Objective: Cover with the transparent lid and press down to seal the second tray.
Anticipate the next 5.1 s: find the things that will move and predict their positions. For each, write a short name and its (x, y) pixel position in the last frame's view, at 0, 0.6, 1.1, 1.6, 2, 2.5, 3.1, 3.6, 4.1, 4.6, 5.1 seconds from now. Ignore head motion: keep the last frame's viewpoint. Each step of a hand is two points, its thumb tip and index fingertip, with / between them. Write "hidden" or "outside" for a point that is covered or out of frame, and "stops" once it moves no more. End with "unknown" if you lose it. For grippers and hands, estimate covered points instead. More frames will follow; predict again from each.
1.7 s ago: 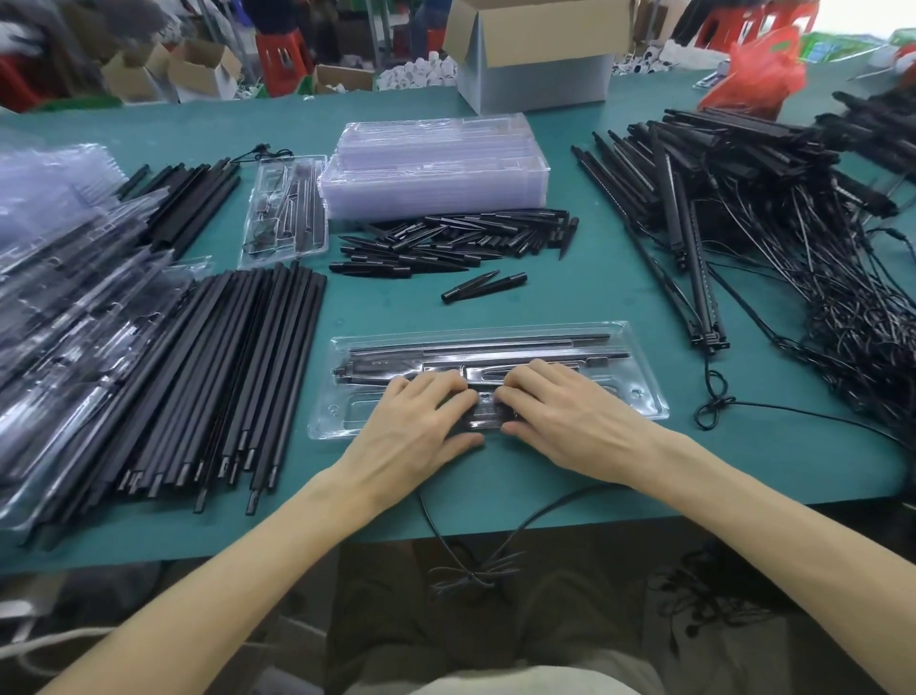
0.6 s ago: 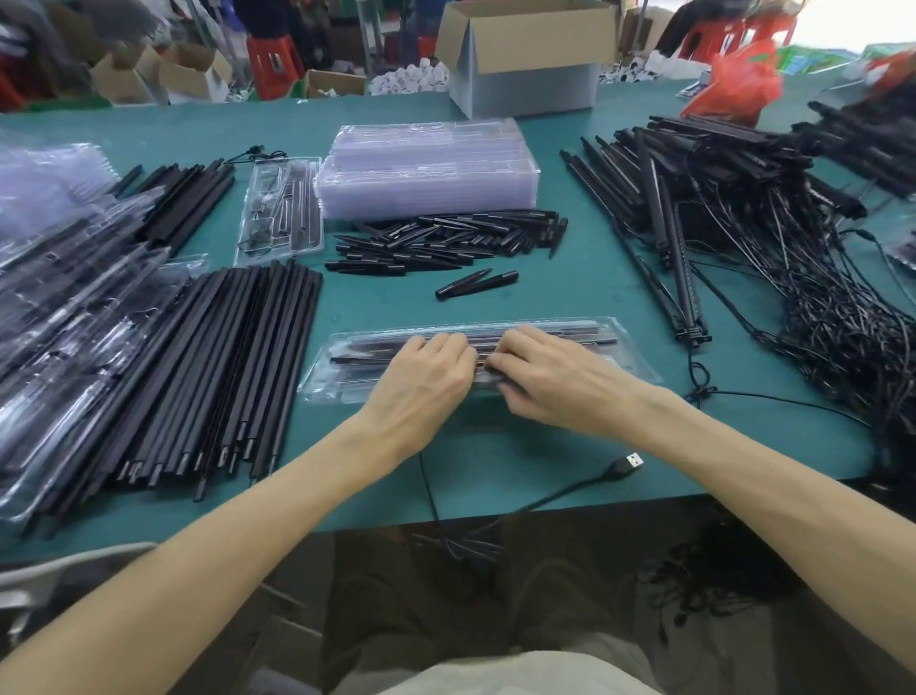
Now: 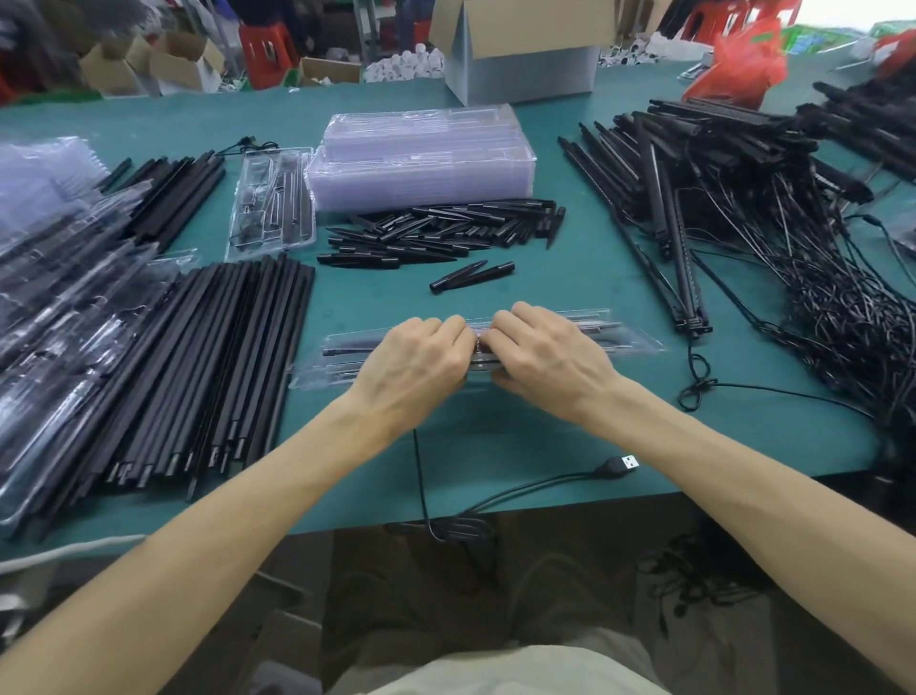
clear clamshell pack filled with black parts and USB cable: (478, 350) (481, 355) (522, 349) (543, 345) (545, 351) (510, 361) (509, 359) (510, 360) (516, 354) (497, 362) (540, 309)
left hand: (436, 364)/(443, 363) (457, 363)/(457, 372) (396, 411)/(397, 371) (384, 376)/(378, 378) (376, 370)/(366, 372) (357, 339)/(353, 343) (360, 342)/(355, 352) (358, 352)/(359, 353) (364, 337)/(359, 345) (443, 348)/(452, 356) (469, 239)/(493, 262)
right hand: (512, 357)/(512, 354) (510, 372)/(514, 367) (541, 364)/(544, 361) (564, 373)/(555, 354) (541, 384)/(548, 361) (494, 397)/(512, 378) (492, 393)/(512, 375) (494, 394)/(510, 378) (497, 393)/(512, 368) (487, 407)/(495, 368) (574, 280)/(591, 342)

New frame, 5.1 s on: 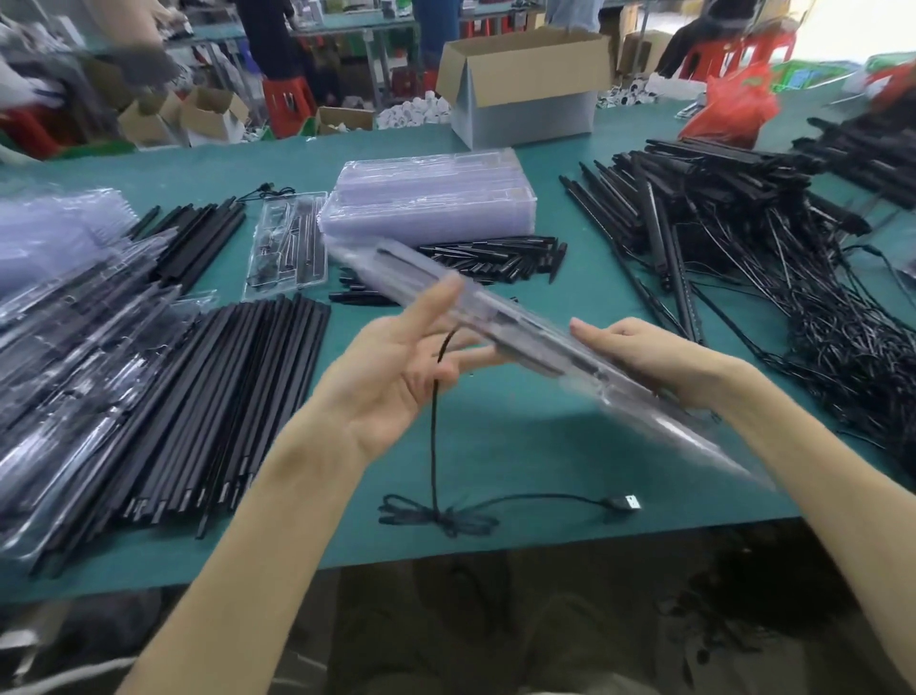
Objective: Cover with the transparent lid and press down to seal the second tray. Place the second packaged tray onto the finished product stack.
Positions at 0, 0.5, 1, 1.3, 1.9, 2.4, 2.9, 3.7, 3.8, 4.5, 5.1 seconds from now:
clear clamshell pack filled with black parts and USB cable: (537, 348) (553, 335) (514, 286) (443, 240) (330, 216) (275, 217) (270, 222) (286, 228) stops
left hand: (462, 288)/(487, 307) (415, 359)/(417, 359) (378, 338)/(380, 352) (418, 303)/(465, 315) (334, 280)/(341, 276) (270, 249)/(279, 252) (251, 239)/(258, 251) (260, 279)/(245, 282) (258, 278)/(251, 276) (431, 216)/(425, 210) (425, 213)/(425, 209)
right hand: (567, 321)/(589, 379) (584, 310)/(585, 362) (543, 290)/(534, 329) (484, 254)/(500, 304) (453, 321)/(447, 319) (488, 379)/(478, 371) (489, 381)/(475, 374) (487, 379)/(474, 372) (487, 379)/(474, 373) (482, 362)/(473, 364) (475, 296)/(474, 321)

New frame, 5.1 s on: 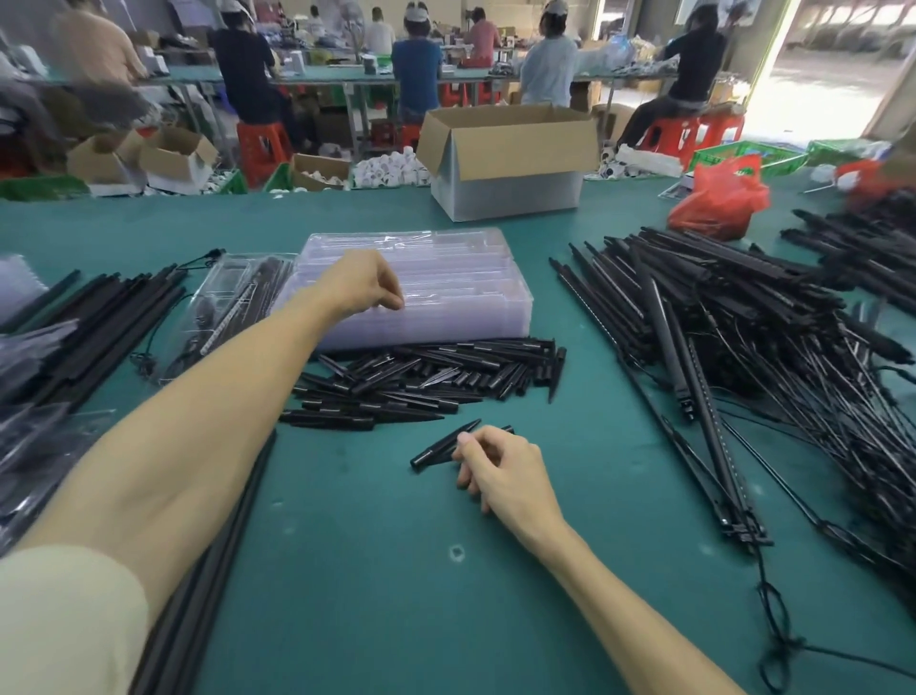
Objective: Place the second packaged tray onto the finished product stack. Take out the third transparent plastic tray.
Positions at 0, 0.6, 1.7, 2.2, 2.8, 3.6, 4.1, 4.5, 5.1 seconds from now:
open clear plastic clamshell tray: hidden (403, 279) (403, 257) (402, 254) (415, 272) (431, 596) outside (483, 687) (481, 660)
left hand: (400, 309)/(401, 306) (388, 275)/(393, 277) (395, 241)/(387, 264) (372, 238)/(391, 248) (392, 282)/(413, 271) (369, 685)/(444, 574) outside (486, 658)/(460, 549) (423, 516)/(422, 482)
right hand: (462, 434)/(459, 465) (464, 437)/(461, 466) (463, 444)/(457, 464) (463, 446)/(457, 465) (465, 445)/(458, 465) (646, 455)/(578, 451) (613, 506)/(627, 461) (498, 574)/(508, 506) (495, 561)/(502, 500)

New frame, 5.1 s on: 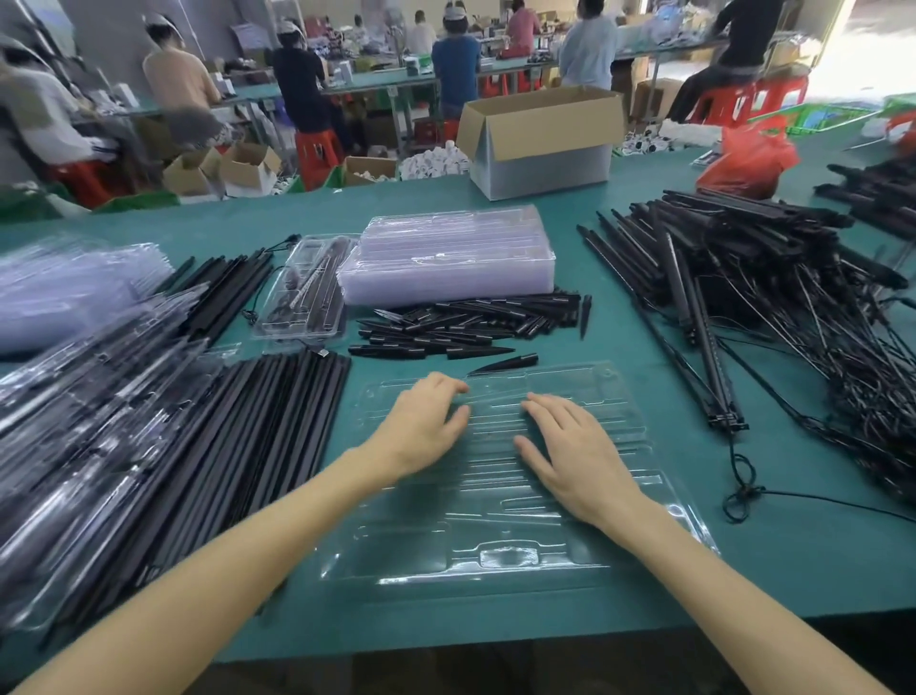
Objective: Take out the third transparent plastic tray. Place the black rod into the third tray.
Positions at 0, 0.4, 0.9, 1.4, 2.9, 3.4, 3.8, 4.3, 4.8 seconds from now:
long black rod: hidden hidden (303, 484) (297, 491) (504, 431) (508, 459) (507, 458) (507, 460) (501, 454)
left hand: (465, 407)/(464, 387) (332, 380)/(312, 364) (325, 382)/(315, 375) (320, 387)/(320, 379) (396, 429)/(391, 454) (405, 462)/(396, 457) (407, 459)/(407, 448) (409, 458)/(408, 456) (485, 464)/(490, 440)
right hand: (519, 434)/(526, 398) (517, 435)/(525, 400) (519, 435)/(526, 401) (522, 434)/(530, 400) (624, 409)/(637, 416) (612, 446)/(634, 450) (613, 443)/(618, 440) (609, 445)/(612, 452) (535, 376)/(536, 364)

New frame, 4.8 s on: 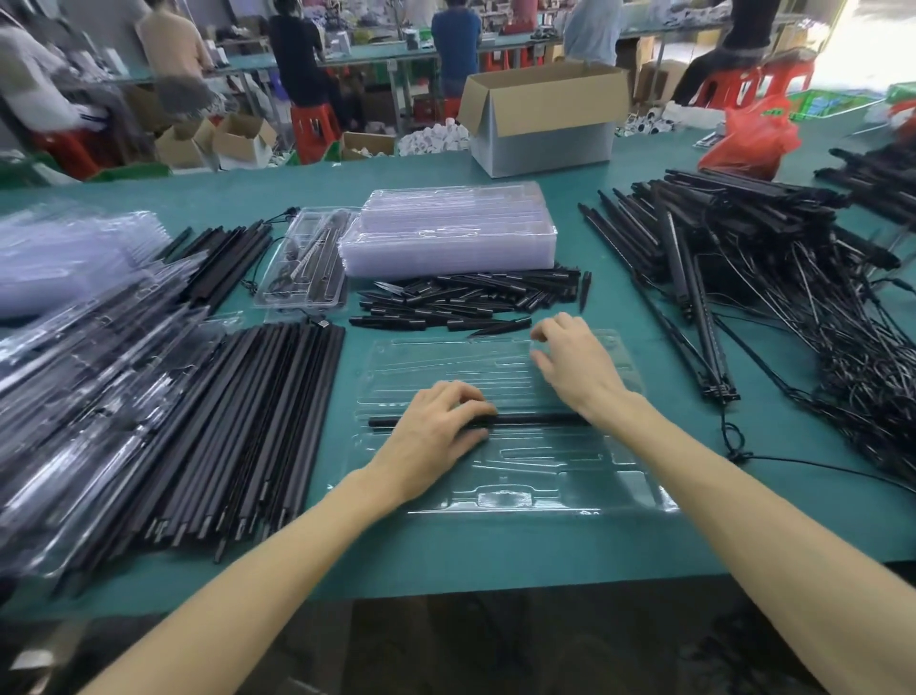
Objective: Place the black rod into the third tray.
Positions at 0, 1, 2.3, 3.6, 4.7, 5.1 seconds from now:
short black pointed spike: (502, 328) (489, 320) (563, 439) (567, 438) (565, 432) (562, 422)
left hand: (485, 429)/(490, 406) (479, 420)/(483, 404) (512, 430)/(513, 418) (535, 445)/(528, 444) stops
right hand: (535, 347)/(536, 335) (515, 313)/(516, 305) (567, 438)/(560, 424) (684, 366)/(717, 334) (697, 307)/(698, 316) (661, 288)/(688, 270)

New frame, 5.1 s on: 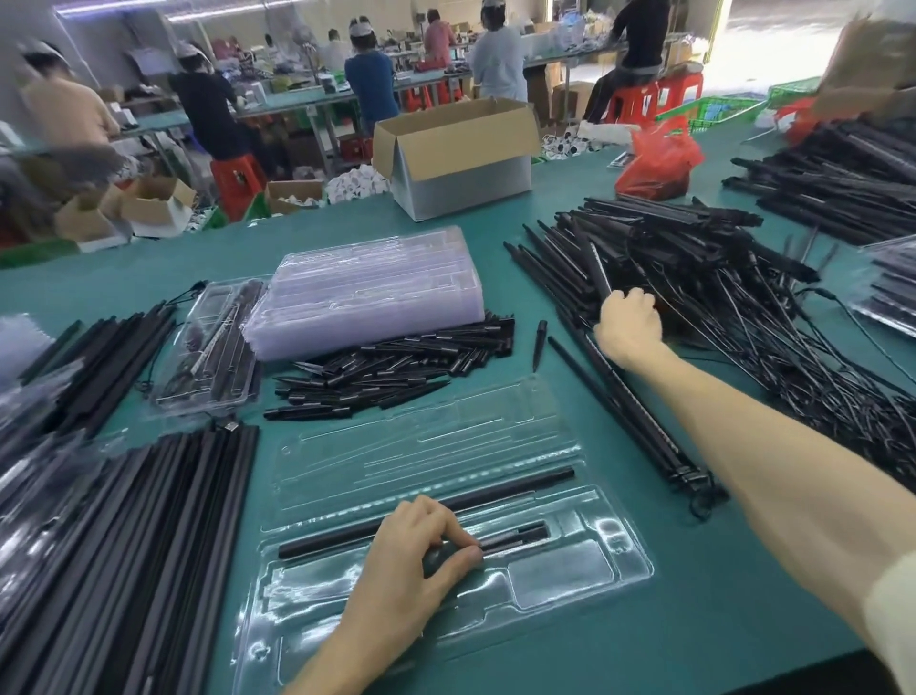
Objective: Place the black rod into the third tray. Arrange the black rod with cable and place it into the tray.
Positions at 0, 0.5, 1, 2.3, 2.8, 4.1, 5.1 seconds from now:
black rod assembly with cable: (600, 279) (564, 243) (517, 244) (485, 221) (377, 388) (604, 291) (682, 204)
left hand: (484, 551)/(471, 553) (483, 556)/(469, 560) (483, 560)/(470, 561) (476, 551)/(473, 552) (399, 352)/(409, 363) (587, 249)/(618, 268) (556, 443)/(576, 428)
right hand: (598, 328)/(622, 306) (583, 271)/(594, 276) (537, 279)/(550, 278) (498, 245)/(506, 247) (454, 450)/(454, 422) (660, 322)/(655, 286) (686, 217)/(708, 201)

